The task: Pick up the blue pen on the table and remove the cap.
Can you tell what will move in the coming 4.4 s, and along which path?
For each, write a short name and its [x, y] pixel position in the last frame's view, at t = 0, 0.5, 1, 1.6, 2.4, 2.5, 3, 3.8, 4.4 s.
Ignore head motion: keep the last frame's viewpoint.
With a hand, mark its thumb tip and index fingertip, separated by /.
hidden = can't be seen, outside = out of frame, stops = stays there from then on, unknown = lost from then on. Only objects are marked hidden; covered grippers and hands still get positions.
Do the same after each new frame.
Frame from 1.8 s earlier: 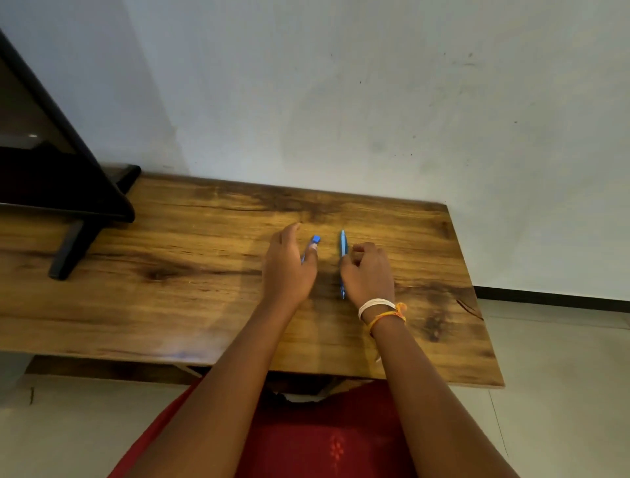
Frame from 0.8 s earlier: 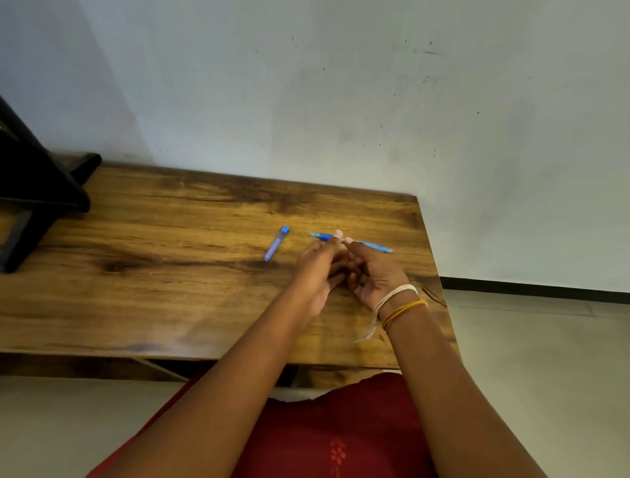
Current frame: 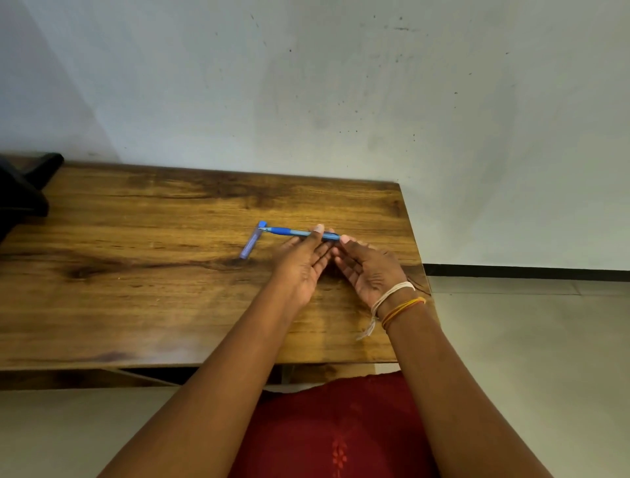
blue mechanical pencil: [303, 234] [306, 236] [306, 236] [307, 239] [309, 240] [310, 240] [303, 237] [324, 237] [326, 249]
tiny white pencil eraser: hidden [344, 242] [343, 246] [342, 247] [344, 251] [345, 253] [358, 253] [383, 261] hidden
left hand: [324, 228]/[326, 228] [321, 231]/[325, 232] [321, 232]/[324, 235] [320, 233]/[320, 236] [320, 235]/[325, 239] [320, 236]/[327, 241] [317, 235]/[320, 239] [329, 239]/[330, 244] [328, 258]/[333, 263]
right hand: [340, 239]/[338, 238] [370, 240]/[370, 239] [392, 243]/[392, 242] [350, 242]/[349, 242] [343, 251]/[342, 253] [344, 252]/[344, 252] [358, 255]/[359, 254] [377, 260]/[383, 262] [322, 245]/[323, 254]

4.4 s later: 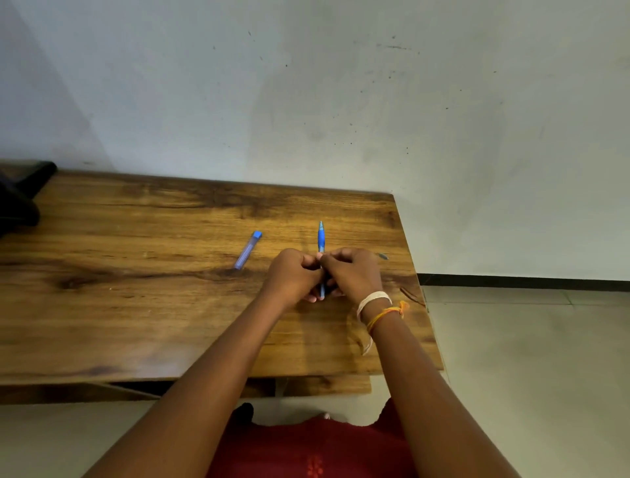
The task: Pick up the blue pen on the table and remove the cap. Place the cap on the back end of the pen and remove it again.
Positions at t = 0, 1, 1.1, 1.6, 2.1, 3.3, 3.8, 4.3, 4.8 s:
blue mechanical pencil: [322, 258] [221, 235] stops
translucent pencil lead case: [247, 251] [254, 237] [255, 235] [227, 228] [228, 236] [164, 240] [208, 239] [229, 239] [230, 235]
blue square lead case cap: [257, 235] [267, 226] [272, 224] hidden hidden [233, 244] stops
left hand: [323, 267]/[328, 272] [247, 244]/[243, 242] [247, 242]/[243, 238] [221, 231]/[216, 227] [222, 231]/[226, 234] [162, 236]/[166, 240] [204, 231]/[205, 236] [224, 229]/[223, 234] [229, 231]/[229, 235]
right hand: [318, 254]/[318, 263] [273, 223]/[282, 230] [262, 226]/[265, 236] [245, 234]/[246, 231] [251, 235]/[248, 236] [247, 233]/[242, 239] [236, 237]/[223, 242] [248, 245]/[239, 246] [250, 241]/[247, 235]

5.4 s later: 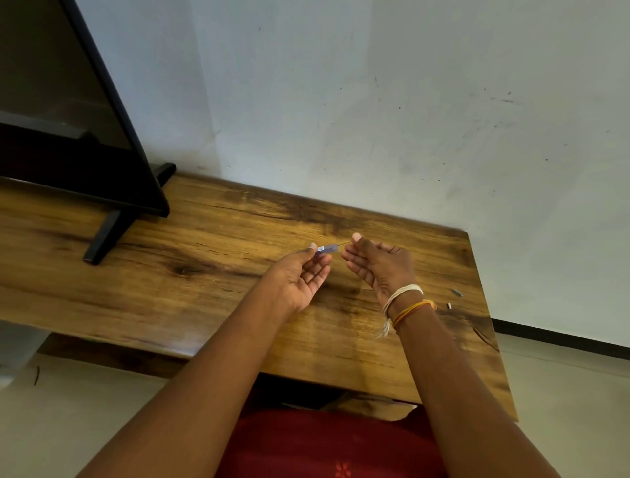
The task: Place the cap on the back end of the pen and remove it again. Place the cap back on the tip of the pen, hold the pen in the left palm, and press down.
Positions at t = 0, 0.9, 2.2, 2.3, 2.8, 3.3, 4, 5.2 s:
blue mechanical pencil: [385, 263] [385, 263] [385, 263] [385, 263] [453, 290] [431, 257] [401, 249] [408, 257]
translucent pencil lead case: [322, 249] [349, 269] [331, 289] stops
thin pencil lead: hidden hidden hidden [428, 254] [441, 265] [429, 250] [405, 239] [398, 240]
left hand: [323, 249]/[324, 252] [354, 268]/[351, 265] [381, 281]/[381, 283] [389, 283]/[388, 288] [408, 298]/[397, 292] [396, 254]/[398, 258] [375, 239]/[380, 242] [390, 248]/[393, 249]
right hand: [354, 236]/[352, 243] [380, 247]/[373, 248] [426, 248]/[423, 255] [436, 250]/[433, 256] [457, 258]/[455, 262] [442, 245]/[438, 251] [426, 230]/[422, 236] [403, 232]/[396, 234]

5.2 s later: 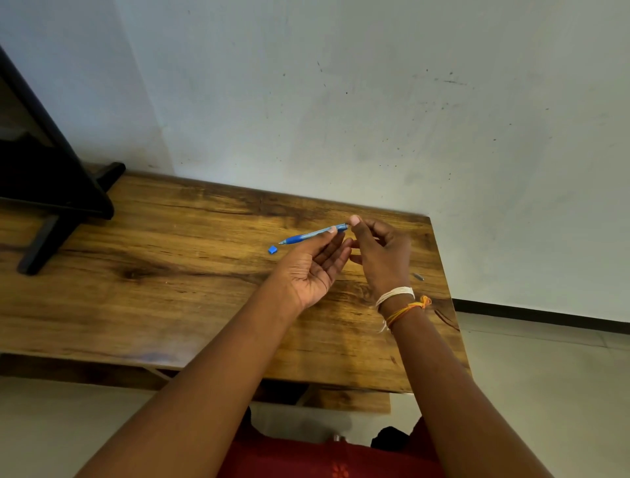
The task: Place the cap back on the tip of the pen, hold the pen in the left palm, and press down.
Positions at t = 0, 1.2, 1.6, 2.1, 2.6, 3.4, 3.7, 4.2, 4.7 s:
blue mechanical pencil: [314, 234] [366, 256] [355, 242] [325, 232] [324, 237] [321, 246] [332, 252] stops
tiny white pencil eraser: hidden hidden [374, 240] [359, 232] [361, 233] [370, 246] [373, 251] [377, 260] [375, 259]
left hand: [341, 234]/[347, 235] [383, 256]/[390, 264] [362, 240]/[367, 248] [348, 228]/[354, 236] [352, 234]/[357, 239] [354, 244]/[356, 246] [363, 253]/[367, 255] [368, 260]/[372, 262] [366, 259]/[369, 261]
right hand: [353, 217]/[348, 219] [405, 284]/[414, 288] [380, 236]/[376, 231] [361, 230]/[360, 224] [365, 231]/[361, 226] [363, 242]/[362, 234] [408, 257]/[409, 257] [405, 272]/[405, 273] [429, 279]/[416, 271]

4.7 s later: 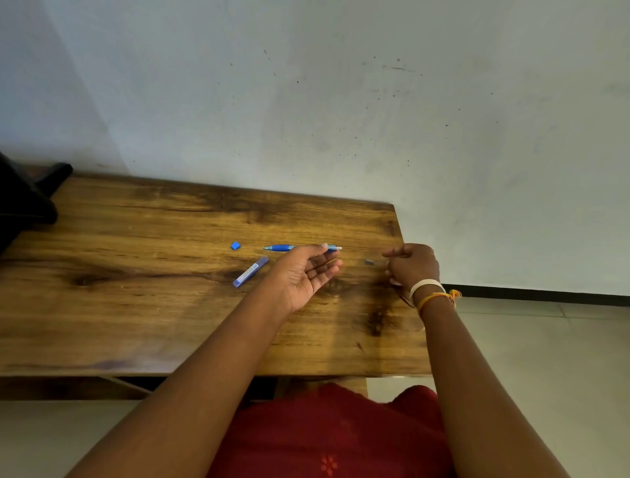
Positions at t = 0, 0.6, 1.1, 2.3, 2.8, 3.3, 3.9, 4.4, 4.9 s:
blue mechanical pencil: [299, 247] [299, 247] [281, 233] [286, 236] [285, 234] [306, 223] [342, 234] [370, 235] [368, 238]
small light-blue pencil end cap: [370, 261] [363, 249] [332, 232] [328, 235] [326, 233] [352, 229] [383, 223] [411, 227] [403, 217]
tiny white pencil eraser: [340, 248] [338, 247] [320, 231] hidden hidden hidden hidden hidden hidden
left hand: [331, 249]/[335, 250] [329, 248]/[332, 250] [309, 233]/[311, 233] [316, 236]/[317, 236] [316, 236]/[319, 237] [301, 222]/[303, 228] [325, 243]/[322, 242] [317, 262]/[323, 263] [298, 256]/[323, 274]
right hand: [395, 264]/[383, 257] [363, 249]/[366, 248] [334, 237]/[330, 228] [330, 236]/[330, 231] [328, 233]/[327, 230] [340, 219]/[340, 220] [374, 207]/[356, 217] [421, 211]/[397, 238] [404, 199]/[392, 235]

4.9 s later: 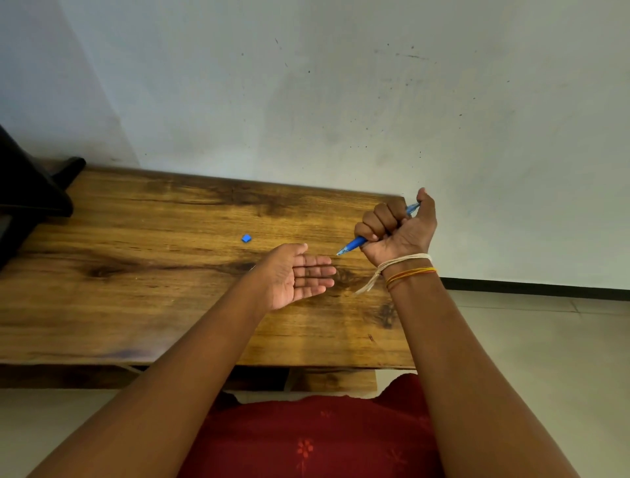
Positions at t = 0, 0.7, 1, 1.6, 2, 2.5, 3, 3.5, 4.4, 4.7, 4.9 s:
small light-blue pencil end cap: [415, 206] [397, 195] [399, 198] [400, 201] [400, 200] [405, 201] [404, 205] stops
left hand: [306, 248]/[332, 266] [310, 250]/[336, 275] stops
right hand: [415, 190]/[403, 226] [395, 181]/[391, 220] [396, 184]/[392, 222] [397, 187]/[395, 223] [402, 185]/[393, 225] [404, 192]/[398, 225] [399, 194]/[397, 226] stops

